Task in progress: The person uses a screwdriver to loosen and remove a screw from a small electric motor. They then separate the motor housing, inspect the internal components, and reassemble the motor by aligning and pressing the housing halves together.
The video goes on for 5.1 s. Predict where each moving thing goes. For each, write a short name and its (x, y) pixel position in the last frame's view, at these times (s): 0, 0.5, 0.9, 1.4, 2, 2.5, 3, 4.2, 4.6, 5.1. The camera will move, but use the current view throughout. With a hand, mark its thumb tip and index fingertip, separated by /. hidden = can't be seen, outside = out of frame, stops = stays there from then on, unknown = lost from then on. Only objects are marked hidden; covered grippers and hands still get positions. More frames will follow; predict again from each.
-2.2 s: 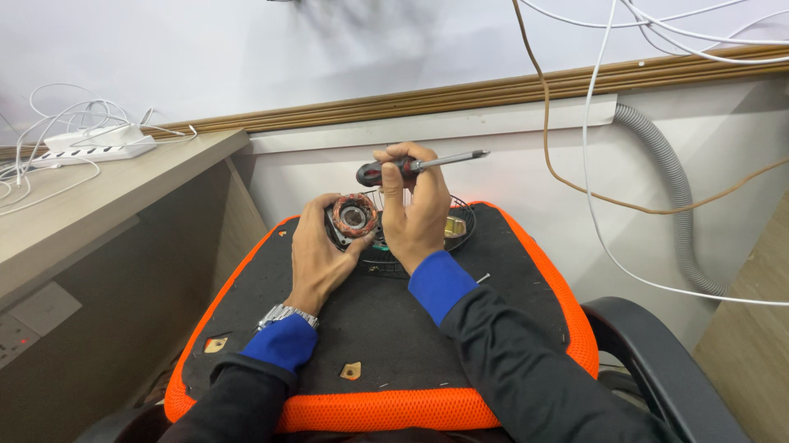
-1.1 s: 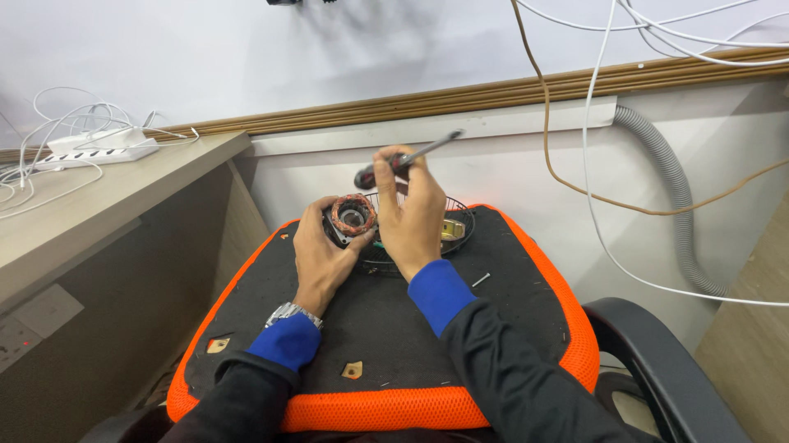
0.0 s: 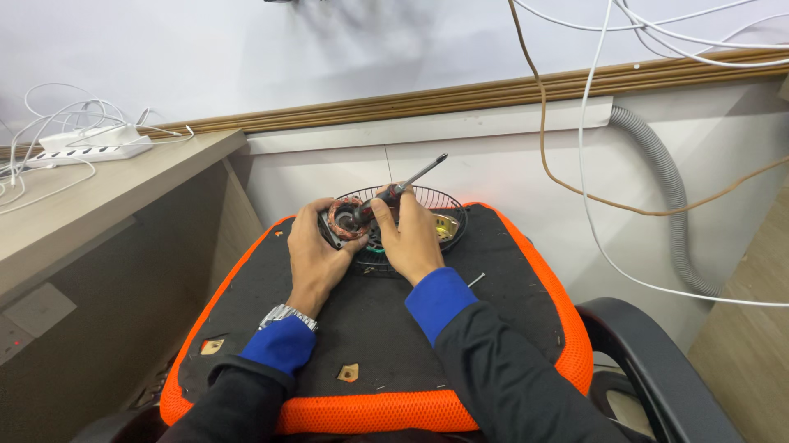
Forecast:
screwdriver with black and red handle: (397, 192) (402, 219) hidden hidden hidden (404, 236) stops
electric motor body with copper windings: (346, 220) (346, 220) (353, 216) (364, 211) (365, 209) (393, 183) (374, 182) (362, 215) (341, 210) (320, 205)
perforated brass-coloured motor end cover: (444, 228) (444, 228) (444, 228) (444, 228) (444, 228) (444, 228) (444, 228) (444, 228) (444, 228) (419, 214)
left hand: (364, 239)/(332, 203) (364, 236)/(330, 203) (367, 236)/(345, 196) (376, 231)/(352, 185) (366, 220)/(327, 187) (309, 202)/(333, 208) (337, 196)/(341, 201) (339, 207)/(346, 224) (317, 203)/(326, 209) (291, 200)/(308, 209)
right hand: (373, 200)/(383, 195) (391, 222)/(410, 206) (361, 199)/(374, 187) (381, 190)/(371, 198) (372, 201)/(386, 194) (407, 175)/(403, 173) (383, 176)/(375, 179) (370, 193)/(364, 203) (353, 192)/(357, 189) (424, 211)/(428, 196)

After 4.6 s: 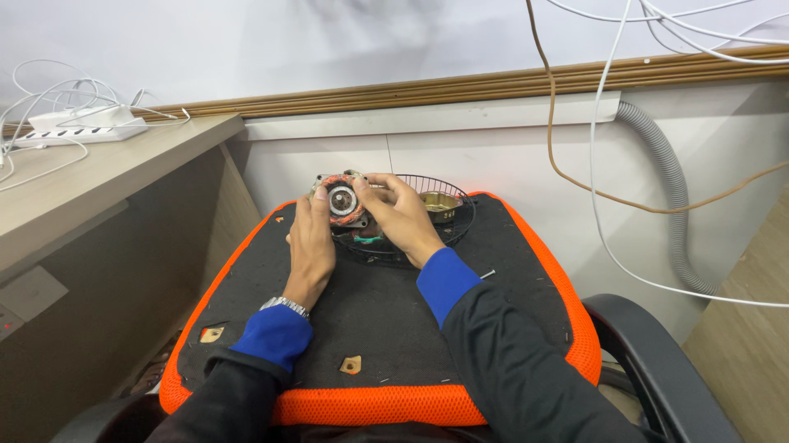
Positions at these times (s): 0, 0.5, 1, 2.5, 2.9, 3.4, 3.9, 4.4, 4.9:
electric motor body with copper windings: (341, 201) (320, 195) (307, 197) (314, 199) (308, 201) (317, 197) stops
perforated brass-coloured motor end cover: (438, 207) (425, 207) (428, 185) (347, 195) (335, 201) (348, 193) (354, 188) (357, 194) (353, 197)
left hand: (317, 193)/(326, 199) (291, 188)/(307, 199) (279, 188)/(295, 197) (302, 188)/(297, 197) (284, 188)/(288, 198) (307, 190)/(303, 176) (316, 192)/(311, 181) (321, 196)/(318, 182) (314, 194)/(312, 179)
right hand: (355, 182)/(358, 179) (425, 204)/(429, 189) (431, 180)/(433, 187) (331, 217)/(355, 163) (315, 238)/(342, 167) (324, 220)/(365, 162) (331, 212)/(369, 169) (330, 204)/(375, 175) (326, 209)/(377, 162)

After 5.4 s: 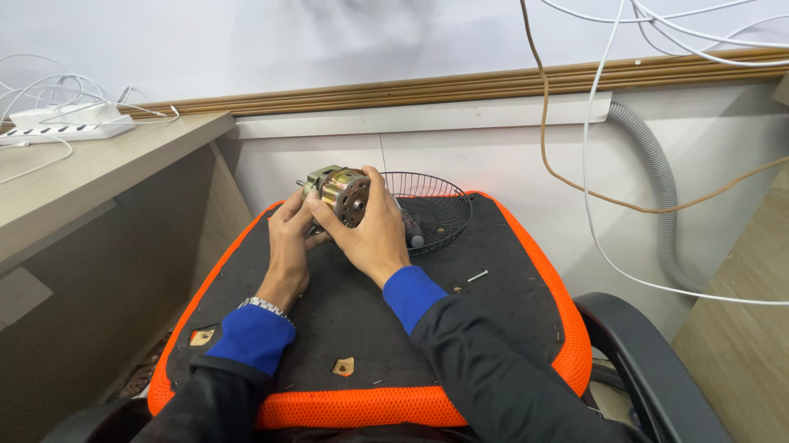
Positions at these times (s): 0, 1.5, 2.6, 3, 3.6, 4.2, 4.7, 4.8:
electric motor body with copper windings: (320, 192) (302, 204) (297, 204) (295, 200) (295, 202) (300, 205) (285, 200) (286, 201)
perforated brass-coloured motor end cover: (348, 197) (328, 212) (323, 205) (316, 186) (310, 181) (323, 185) (365, 227) (367, 226)
left hand: (311, 194)/(326, 186) (254, 181)/(325, 189) (256, 183)/(312, 181) (255, 179)/(317, 175) (255, 187)/(315, 175) (261, 184)/(319, 183) (233, 196)/(296, 179) (233, 196)/(297, 177)
right hand: (314, 208)/(365, 167) (311, 243)/(324, 167) (300, 225)/(332, 165) (286, 205)/(331, 157) (281, 203)/(320, 168) (291, 198)/(329, 172) (347, 232)/(373, 212) (345, 225)/(369, 219)

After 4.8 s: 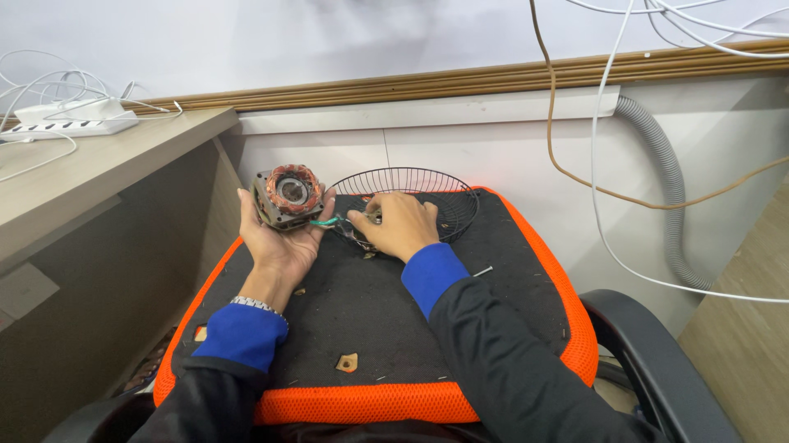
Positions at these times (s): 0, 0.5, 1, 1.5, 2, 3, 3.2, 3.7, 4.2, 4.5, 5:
electric motor body with copper windings: (290, 197) (315, 200) (315, 201) (319, 204) (322, 206) (324, 199) (319, 199) (298, 195) (293, 196) (281, 203) (312, 203)
perforated brass-coloured motor end cover: (371, 221) hidden hidden hidden hidden hidden hidden (398, 223) stops
left hand: (236, 191)/(301, 173) (267, 178)/(321, 179) (266, 176)/(319, 179) (276, 175)/(323, 185) (291, 176)/(327, 187) (270, 174)/(336, 179) (263, 178)/(328, 180) (246, 178)/(305, 183) (244, 181)/(301, 178) (225, 194)/(290, 177) (264, 174)/(320, 183)
right hand: (349, 221)/(373, 215) (307, 232)/(319, 166) (316, 231)/(322, 171) (306, 237)/(335, 175) (303, 234)/(340, 176) (310, 201)/(343, 191) (302, 203)/(347, 170) (288, 239)/(292, 212) (304, 228)/(295, 210) (297, 229)/(322, 214) (298, 231)/(337, 175)

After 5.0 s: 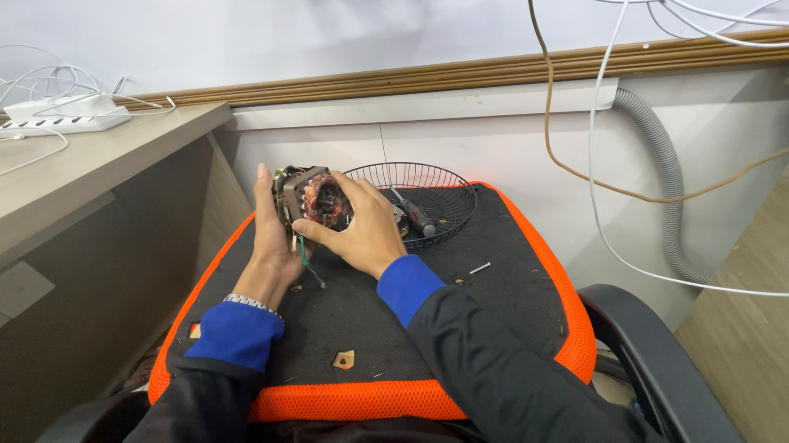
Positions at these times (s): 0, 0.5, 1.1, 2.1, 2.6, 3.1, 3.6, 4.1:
electric motor body with copper windings: (308, 199) (302, 201) (304, 206) (326, 181) (326, 184) (329, 184) (308, 191) (310, 194)
left hand: (259, 170)/(316, 179) (255, 169)/(317, 178) (260, 166)/(321, 185) (303, 179)/(329, 183) (299, 174)/(335, 184) (310, 185)/(328, 166) (265, 166)/(318, 171) (269, 170)/(320, 172)
right hand: (294, 228)/(333, 171) (309, 241)/(308, 164) (312, 243)/(306, 175) (333, 183)/(349, 178) (334, 181)/(349, 175) (338, 178)/(354, 180) (290, 222)/(324, 160) (293, 220)/(327, 170)

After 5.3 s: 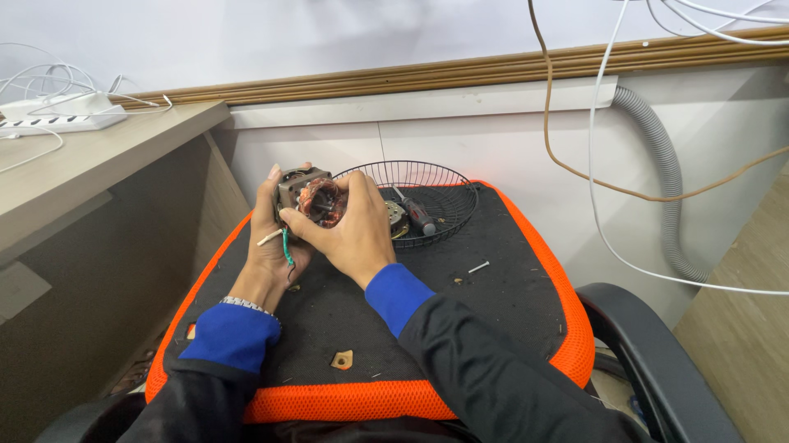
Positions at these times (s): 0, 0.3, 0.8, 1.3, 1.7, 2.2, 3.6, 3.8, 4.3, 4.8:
electric motor body with copper windings: (309, 199) (311, 200) (291, 203) (279, 202) (305, 197) (311, 181) (297, 203) (297, 206) (291, 204) (289, 207)
left hand: (272, 169)/(310, 168) (269, 169)/(314, 172) (237, 192)/(297, 174) (229, 198)/(290, 179) (265, 184)/(310, 170) (239, 169)/(312, 161) (250, 176)/(313, 174) (260, 173)/(317, 179) (250, 175)/(316, 175) (259, 169)/(312, 176)
right hand: (285, 217)/(333, 193) (288, 218)/(337, 197) (328, 203)/(331, 179) (338, 211)/(358, 201) (306, 226)/(306, 152) (288, 197)/(326, 154) (300, 237)/(283, 171) (299, 247)/(284, 175) (292, 240)/(278, 170) (296, 247)/(268, 178)

